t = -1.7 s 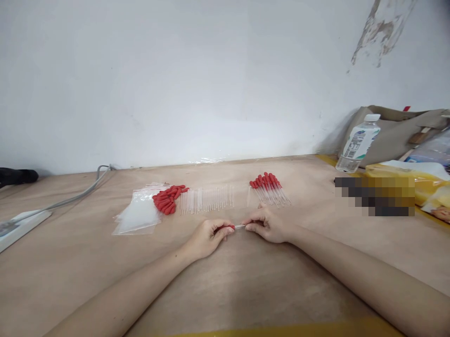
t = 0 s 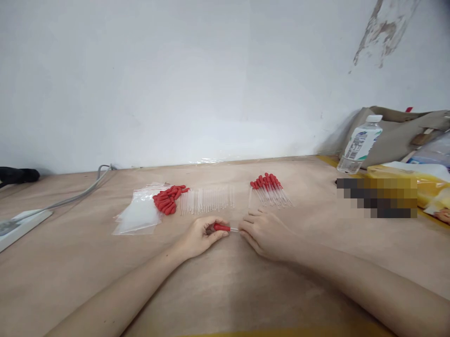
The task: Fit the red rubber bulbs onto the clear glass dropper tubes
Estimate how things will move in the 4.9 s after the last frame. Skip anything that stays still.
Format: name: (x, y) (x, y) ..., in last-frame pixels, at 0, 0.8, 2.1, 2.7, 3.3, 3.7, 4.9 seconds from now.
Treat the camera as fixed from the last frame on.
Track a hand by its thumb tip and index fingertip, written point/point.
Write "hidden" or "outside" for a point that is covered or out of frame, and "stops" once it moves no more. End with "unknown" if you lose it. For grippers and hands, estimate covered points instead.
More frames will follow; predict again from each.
red rubber bulb: (221, 227) (260, 182) hidden hidden hidden hidden hidden
pile of red rubber bulbs: (168, 199) (168, 199) (173, 198) (189, 198) (195, 199) (192, 199) (186, 197)
stack of clear plastic bags: (139, 212) (139, 212) (139, 212) (146, 207) (148, 203) (151, 206) (151, 206)
left hand: (227, 233)/(229, 226) (227, 229)/(234, 222) (181, 195)/(180, 189) (192, 194)/(196, 193) (200, 197)/(203, 197) (194, 193)/(191, 193) (216, 194)/(209, 196)
right hand: (243, 232)/(246, 236) (258, 186)/(262, 190) (251, 202)/(253, 199) (253, 201)/(255, 201) (252, 207)/(255, 209) (252, 206)/(255, 209) (252, 207)/(252, 205)

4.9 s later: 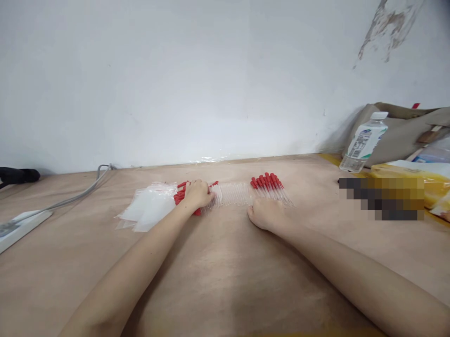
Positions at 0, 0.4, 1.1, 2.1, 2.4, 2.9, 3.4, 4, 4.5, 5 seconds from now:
red rubber bulb: hidden (204, 198) (215, 220) (221, 225) (221, 226) (221, 224) (255, 183) (253, 184) hidden hidden
clear glass dropper tube: hidden (246, 188) (231, 218) (236, 224) (235, 224) (234, 225) (263, 195) hidden hidden hidden
red rubber bulb: (207, 195) (207, 195) (207, 195) (207, 195) (207, 195) (207, 195) (207, 195) (207, 195) (207, 195) (210, 206)
left hand: (216, 194)/(209, 196) (211, 202)/(211, 196) (222, 223)/(216, 218) (229, 228)/(229, 229) (230, 230)/(229, 231) (225, 228)/(226, 220) (223, 229)/(226, 229) (224, 229)/(228, 228) (224, 230)/(228, 229) (209, 192)/(205, 190)
right hand: (252, 207)/(253, 205) (251, 195)/(252, 196) (242, 223)/(240, 224) (245, 223)/(243, 227) (239, 223)/(243, 230) (242, 226)/(242, 232) (262, 186)/(266, 194) (254, 187)/(259, 195) (248, 193)/(249, 196) (252, 204)/(249, 203)

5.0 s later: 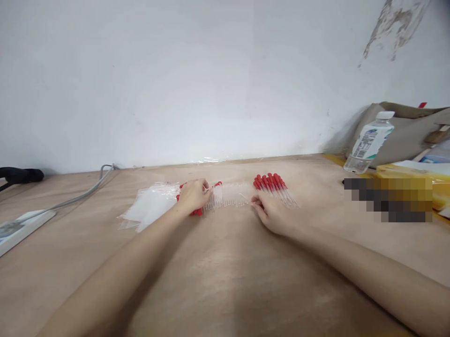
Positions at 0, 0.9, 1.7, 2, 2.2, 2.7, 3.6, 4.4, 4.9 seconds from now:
red rubber bulb: (213, 204) (221, 225) (219, 221) (221, 223) (222, 224) (222, 229) (219, 230) (257, 176) hidden
clear glass dropper tube: (249, 200) (247, 207) (234, 221) (234, 223) (235, 224) (236, 226) (234, 227) (266, 188) hidden
left hand: (211, 192)/(208, 190) (225, 227)/(223, 227) (226, 223)/(225, 221) (227, 225)/(229, 226) (227, 227)/(230, 227) (231, 231)/(232, 233) (233, 234)/(232, 233) (226, 230)/(230, 226) (226, 230)/(232, 227)
right hand: (255, 205)/(252, 204) (255, 213)/(248, 209) (243, 228)/(236, 223) (242, 228)/(234, 227) (243, 228)/(234, 228) (247, 226)/(241, 229) (241, 226)/(240, 233) (267, 192)/(267, 198) (271, 188)/(280, 198)

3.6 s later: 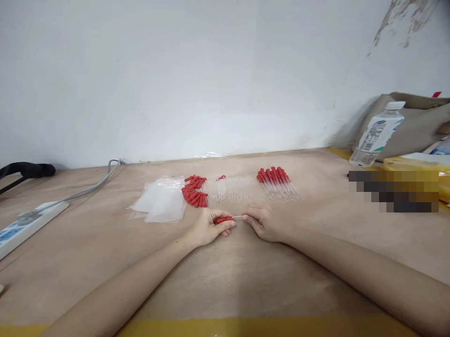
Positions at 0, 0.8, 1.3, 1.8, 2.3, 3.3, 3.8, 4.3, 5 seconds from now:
red rubber bulb: (224, 219) (261, 169) hidden hidden hidden hidden hidden hidden hidden
clear glass dropper tube: (238, 217) (269, 181) hidden hidden hidden hidden hidden hidden hidden
red rubber bulb: (221, 177) (221, 177) (221, 177) (221, 177) (222, 176) (221, 209) (226, 212) (225, 213) (229, 220)
clear glass dropper tube: hidden hidden hidden hidden hidden (251, 197) (240, 210) (239, 215) (241, 219)
left hand: (237, 223)/(236, 223) (230, 220)/(234, 216) (230, 220)/(236, 217) (231, 220)/(234, 217) (221, 174)/(223, 172) (227, 210)/(220, 208) (228, 213)/(229, 207) (231, 216)/(232, 215) (232, 221)/(235, 224)
right hand: (244, 216)/(244, 223) (270, 184)/(270, 190) (274, 180)/(283, 191) (254, 185)/(252, 181) (255, 189)/(252, 184) (260, 203)/(253, 201) (251, 216)/(246, 215) (250, 219)/(244, 218) (250, 219)/(246, 223)

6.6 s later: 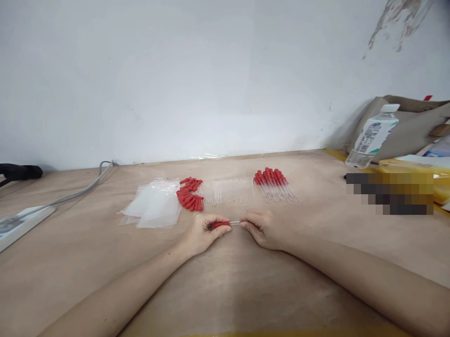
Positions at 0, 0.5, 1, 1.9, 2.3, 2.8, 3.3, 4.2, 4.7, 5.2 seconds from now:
red rubber bulb: (221, 224) (221, 223) (259, 169) hidden hidden hidden hidden hidden hidden hidden
clear glass dropper tube: (236, 223) (235, 222) (270, 178) hidden hidden hidden hidden hidden hidden hidden
clear glass dropper tube: hidden hidden hidden hidden hidden (250, 190) (250, 190) (235, 215) (233, 221) (235, 220)
left hand: (231, 228)/(231, 225) (230, 226)/(231, 222) (233, 234)/(238, 219) (234, 236)/(240, 222) (234, 235)/(239, 222) (203, 195)/(208, 195) (200, 195)/(202, 199) (225, 221)/(226, 217) (225, 222)/(226, 224) (228, 227)/(228, 226)
right hand: (244, 224)/(240, 227) (239, 221)/(244, 230) (270, 179)/(269, 184) (255, 184)/(260, 191) (254, 191)/(258, 198) (255, 193)/(258, 198) (257, 198)/(259, 201) (248, 220)/(244, 221) (243, 223)/(240, 227) (245, 222)/(241, 223)

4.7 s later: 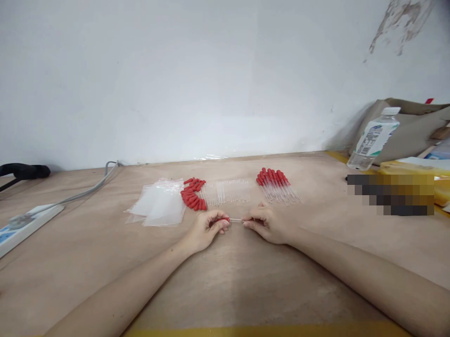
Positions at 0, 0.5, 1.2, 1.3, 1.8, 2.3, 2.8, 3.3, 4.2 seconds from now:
red rubber bulb: (225, 219) (225, 222) (223, 225) (223, 223) (253, 182) (255, 180) stops
clear glass dropper tube: (237, 220) (238, 219) (237, 223) (236, 221) (260, 192) hidden hidden hidden hidden
left hand: (229, 221)/(229, 223) (232, 226)/(231, 225) (231, 227)/(231, 226) (231, 226)/(231, 225) (232, 225)/(233, 222) (231, 225)/(234, 222) (218, 218)/(222, 217) (194, 183)/(194, 184) (205, 174)/(207, 175)
right hand: (246, 222)/(244, 226) (249, 221)/(245, 222) (241, 222)/(242, 228) (242, 221)/(242, 226) (260, 190)/(266, 202) (259, 185)/(263, 191) (251, 189)/(254, 193) (251, 190)/(256, 193) (262, 201)/(258, 201)

